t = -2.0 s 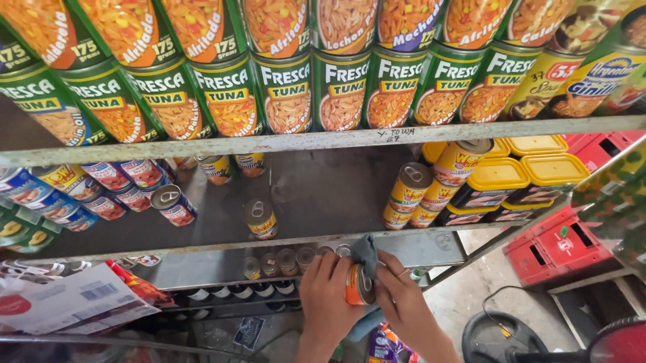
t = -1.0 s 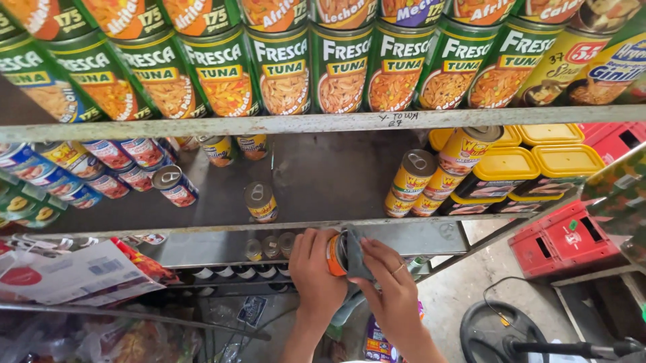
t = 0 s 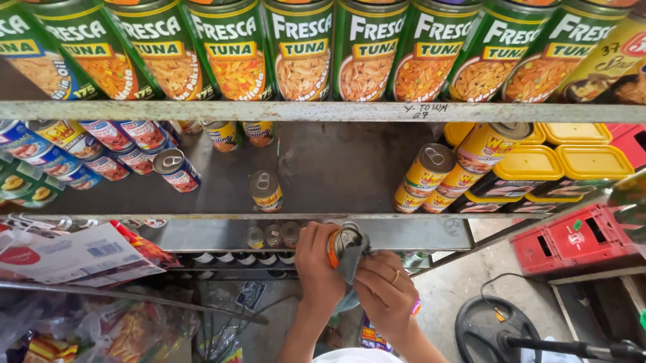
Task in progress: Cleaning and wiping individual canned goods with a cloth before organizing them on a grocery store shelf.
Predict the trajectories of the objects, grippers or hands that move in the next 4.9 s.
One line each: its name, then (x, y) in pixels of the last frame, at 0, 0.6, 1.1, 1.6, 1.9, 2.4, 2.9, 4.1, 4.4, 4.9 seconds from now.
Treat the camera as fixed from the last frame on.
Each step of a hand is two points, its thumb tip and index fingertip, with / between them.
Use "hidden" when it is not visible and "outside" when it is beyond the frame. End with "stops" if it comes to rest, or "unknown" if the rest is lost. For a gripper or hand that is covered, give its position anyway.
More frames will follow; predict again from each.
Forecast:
yellow-orange Wow Ulam can: (336, 248) (331, 244) (334, 250) (333, 258) (331, 260) (339, 254) (337, 257) (319, 243) (331, 248) (322, 244)
grey-blue cloth: (351, 267) (349, 275) (347, 267) (350, 278) (350, 271) (355, 296) (359, 243) (338, 254) (350, 268) (334, 259)
left hand: (348, 246)/(339, 232) (332, 244)/(326, 226) (341, 251)/(337, 235) (338, 257)/(336, 239) (337, 257)/(331, 240) (347, 253)/(332, 236) (327, 241)/(334, 236) (313, 243)/(327, 228) (314, 250)/(314, 228) (319, 252)/(327, 236)
right hand: (356, 276)/(359, 268) (344, 267)/(357, 253) (344, 273)/(350, 258) (340, 279)/(355, 250) (341, 284)/(360, 254) (360, 285)/(361, 264) (372, 270)/(372, 246) (340, 255)/(342, 225) (357, 254)/(348, 244) (343, 264)/(344, 227)

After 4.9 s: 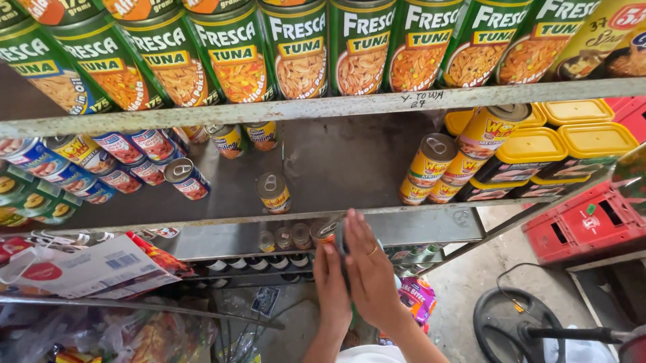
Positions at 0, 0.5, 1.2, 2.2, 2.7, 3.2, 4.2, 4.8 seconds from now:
yellow-orange Wow Ulam can: (329, 240) (329, 251) (339, 241) (357, 241) (365, 242) (361, 252) (325, 243) (325, 242)
grey-blue cloth: (342, 252) (347, 266) (360, 252) (379, 247) (382, 255) (384, 254) (369, 258) (347, 258)
left hand: (327, 248)/(334, 232) (308, 257)/(328, 239) (340, 247)/(336, 234) (360, 247)/(358, 235) (357, 249)/(358, 231) (377, 258)/(369, 242) (292, 231)/(320, 222) (299, 235)/(330, 225)
right hand: (351, 257)/(349, 220) (348, 252)/(344, 222) (362, 248)/(358, 213) (383, 241)/(376, 208) (393, 238)/(380, 212) (389, 247)/(378, 216) (387, 255)/(384, 232) (368, 274)/(347, 251)

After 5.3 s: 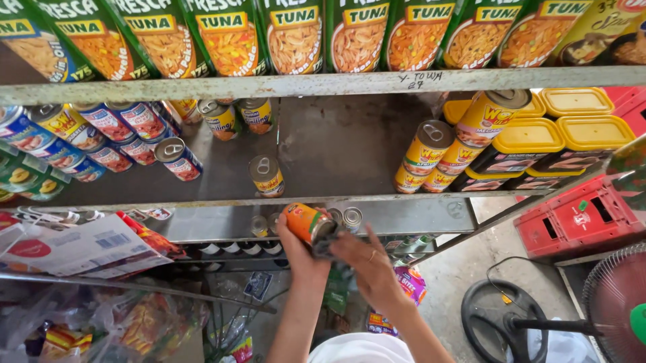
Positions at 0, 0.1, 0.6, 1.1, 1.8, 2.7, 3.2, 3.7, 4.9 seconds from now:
yellow-orange Wow Ulam can: (309, 224) (308, 223) (314, 222) (330, 227) (338, 237) (341, 229) (354, 230) (344, 239) (339, 234)
grey-blue cloth: (335, 249) (339, 246) (337, 239) (371, 240) (331, 210) (349, 256) (374, 238) (352, 235) (383, 242)
left hand: (280, 215)/(312, 209) (280, 215)/(310, 207) (291, 212)/(322, 212) (307, 207)/(327, 206) (313, 219)/(335, 211) (321, 220)/(336, 211) (376, 245)/(357, 213) (371, 249)/(352, 215) (332, 223)/(328, 210)
right hand: (361, 270)/(333, 247) (367, 263)/(339, 237) (352, 272)/(324, 253) (388, 213)/(390, 201) (354, 227)/(347, 198) (363, 217)/(357, 187) (378, 216)/(369, 205) (370, 242)/(359, 223) (397, 226)/(401, 219)

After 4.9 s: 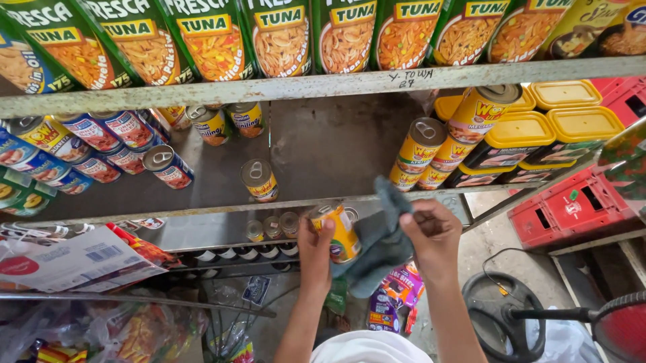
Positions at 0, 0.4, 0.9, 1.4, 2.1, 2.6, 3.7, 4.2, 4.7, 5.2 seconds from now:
yellow-orange Wow Ulam can: (336, 234) (328, 230) (344, 233) (351, 223) (403, 190) (444, 117) stops
grey-blue cloth: (382, 240) (327, 215) (351, 212) (391, 250) (414, 251) (448, 224) (437, 223) (429, 224) (342, 243) (314, 234)
left hand: (329, 223)/(324, 210) (316, 227)/(331, 215) (328, 213)/(339, 212) (333, 207)/(338, 205) (403, 217)/(386, 183) (444, 134)/(431, 96) (436, 135)/(427, 99) (428, 153)/(415, 125) (326, 216)/(326, 203) (283, 181)/(250, 170)
right hand: (395, 223)/(399, 215) (331, 247)/(317, 226) (361, 239)/(368, 206) (407, 234)/(394, 210) (411, 219)/(423, 199) (449, 165)/(471, 125) (439, 165)/(474, 117) (456, 176)/(469, 164) (355, 232)/(355, 223) (318, 220)/(318, 207)

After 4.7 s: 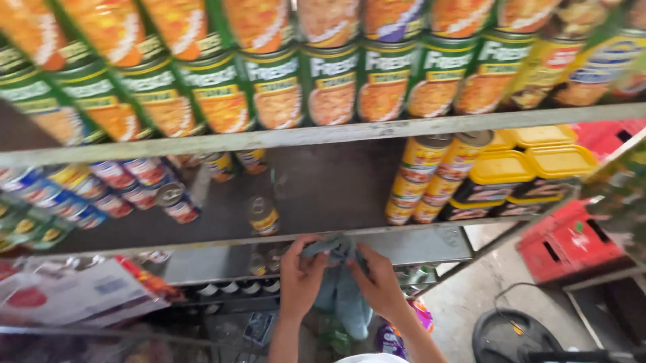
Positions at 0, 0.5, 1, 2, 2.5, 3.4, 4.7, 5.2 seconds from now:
yellow-orange Wow Ulam can: (262, 216) (262, 214) (327, 271) (323, 274) (319, 280) (323, 276) (299, 265) (317, 264)
grey-blue cloth: (338, 277) (310, 269) (324, 254) (338, 274) (312, 282) (308, 288) (306, 277) (336, 271)
left hand: (321, 251)/(322, 238) (282, 217)/(251, 207) (351, 272)/(338, 254) (342, 271)/(320, 258) (337, 272)/(320, 261) (334, 267)/(322, 262) (280, 272)/(302, 253) (299, 268)/(313, 263)
right hand: (351, 267)/(351, 258) (314, 255)/(314, 243) (334, 281)/(336, 249) (335, 295)/(348, 270) (335, 302)/(319, 274) (333, 302)/(317, 276) (302, 311)/(309, 291) (342, 264)/(338, 259)

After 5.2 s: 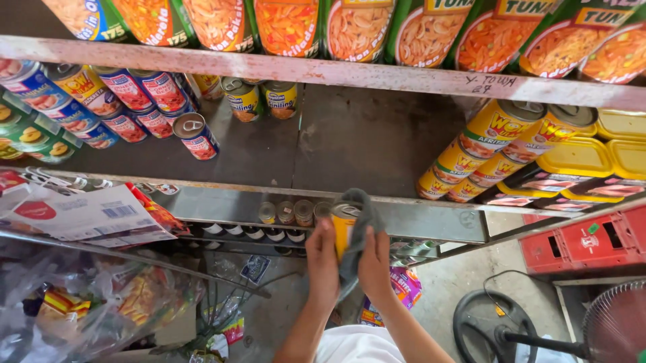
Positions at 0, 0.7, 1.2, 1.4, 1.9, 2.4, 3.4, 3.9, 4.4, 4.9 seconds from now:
yellow-orange Wow Ulam can: (345, 227) (350, 222) (365, 234) (361, 233) (382, 232) (376, 228) (390, 228) (399, 230) (391, 235) (340, 219)
grey-blue cloth: (358, 237) (371, 231) (387, 239) (387, 224) (414, 222) (400, 214) (421, 231) (405, 250) (418, 245) (398, 247)
left hand: (323, 228)/(338, 225) (343, 231)/(346, 226) (336, 230)/(357, 227) (332, 228)/(353, 225) (382, 245)/(367, 226) (384, 241)/(364, 218) (402, 236)/(386, 216) (394, 234)/(393, 220) (402, 246)/(394, 226) (319, 206)/(334, 197)
right hand: (367, 232)/(361, 225) (361, 242)/(363, 234) (397, 231)/(389, 225) (383, 241)/(379, 235) (412, 237)/(401, 232) (396, 235)/(392, 238) (416, 238)/(422, 219) (416, 242)/(412, 231) (426, 232)/(409, 241) (422, 240)/(418, 232)

